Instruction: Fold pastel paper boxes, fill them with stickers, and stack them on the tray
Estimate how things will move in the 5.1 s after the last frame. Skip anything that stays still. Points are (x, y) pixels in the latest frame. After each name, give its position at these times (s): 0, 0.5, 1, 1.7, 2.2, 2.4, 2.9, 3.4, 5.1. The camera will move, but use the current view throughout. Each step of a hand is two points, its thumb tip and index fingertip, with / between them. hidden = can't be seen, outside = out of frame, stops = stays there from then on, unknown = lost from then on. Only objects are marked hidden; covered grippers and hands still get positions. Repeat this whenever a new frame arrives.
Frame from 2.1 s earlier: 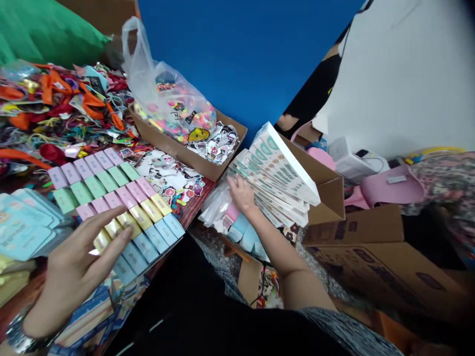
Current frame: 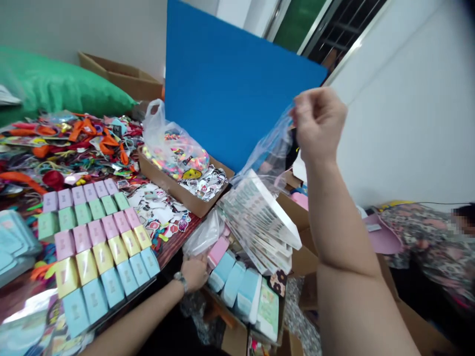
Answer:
tray of pastel boxes: (95, 247) (95, 247) (95, 247) (95, 247) (95, 247) (95, 247) (95, 247) (95, 247) (109, 246)
clear plastic wrapping bag: (267, 153) (207, 173) (114, 154) hidden (20, 105) (2, 87) (19, 76) (24, 108) (78, 162)
left hand: (210, 272)/(210, 255) (200, 146)/(196, 133) (99, 130)/(104, 124) outside (1, 125)/(15, 98) outside outside outside (76, 191)/(74, 192)
right hand: (304, 92)/(294, 103) (146, 109)/(169, 121) (124, 106)/(108, 84) unknown

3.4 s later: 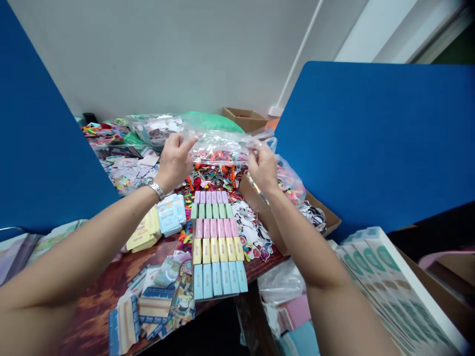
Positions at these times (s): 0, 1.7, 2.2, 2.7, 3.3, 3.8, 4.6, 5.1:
tray of pastel boxes: (217, 242) (222, 249) (221, 254) (219, 253) (221, 255) (225, 261) (232, 232) (232, 150)
clear plastic wrapping bag: (221, 150) (215, 177) (217, 185) (218, 187) (219, 199) (226, 219) (231, 211) (235, 120)
left hand: (186, 156)/(197, 139) (209, 194)/(206, 194) (206, 201)/(207, 200) (203, 198)/(204, 202) (197, 223)/(200, 223) (198, 254)/(205, 249) (211, 198)/(208, 205) (199, 78)/(199, 85)
right hand: (252, 154)/(245, 142) (232, 196)/(230, 194) (239, 207)/(237, 200) (238, 207)/(238, 205) (250, 237)/(244, 234) (258, 271)/(252, 265) (258, 216)/(257, 221) (292, 60)/(292, 70)

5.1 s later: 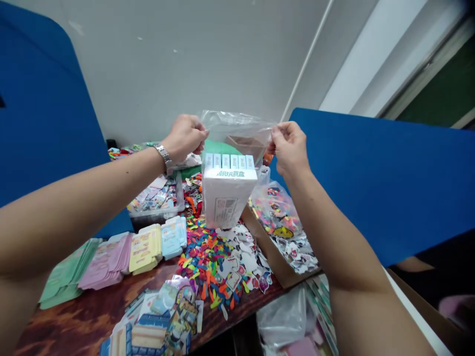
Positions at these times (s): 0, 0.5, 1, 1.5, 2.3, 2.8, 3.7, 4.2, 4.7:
tray of pastel boxes: (228, 190) (198, 194) (216, 239) (217, 242) (217, 242) (217, 242) (227, 240) stops
clear plastic wrapping bag: (232, 163) (205, 166) (215, 212) (210, 220) (221, 225) (217, 223) (230, 234) stops
left hand: (207, 135)/(206, 139) (173, 113)/(161, 120) (193, 170)/(189, 178) (194, 173)/(198, 179) (202, 174)/(208, 180) (195, 172)/(202, 171) (228, 238)/(237, 225) (229, 227)/(222, 230) (216, 232)/(228, 225)
right hand: (273, 126)/(274, 132) (266, 109)/(266, 107) (268, 163)/(270, 162) (196, 171)/(191, 172) (280, 113)/(277, 121) unknown

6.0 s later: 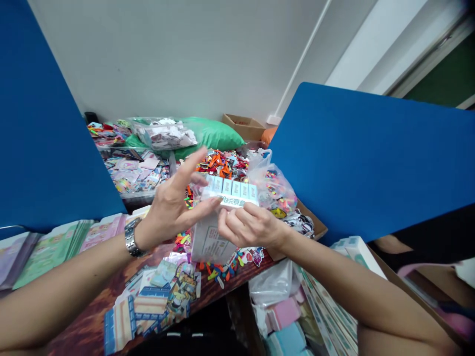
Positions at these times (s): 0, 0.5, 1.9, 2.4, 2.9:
tray of pastel boxes: (223, 220) (223, 216) (220, 219) (68, 285) hidden
clear plastic wrapping bag: (223, 216) (223, 213) (220, 217) (77, 287) hidden
left hand: (212, 198)/(209, 163) (195, 206)/(204, 181) (221, 216)/(225, 191) (86, 243)/(99, 236) unknown

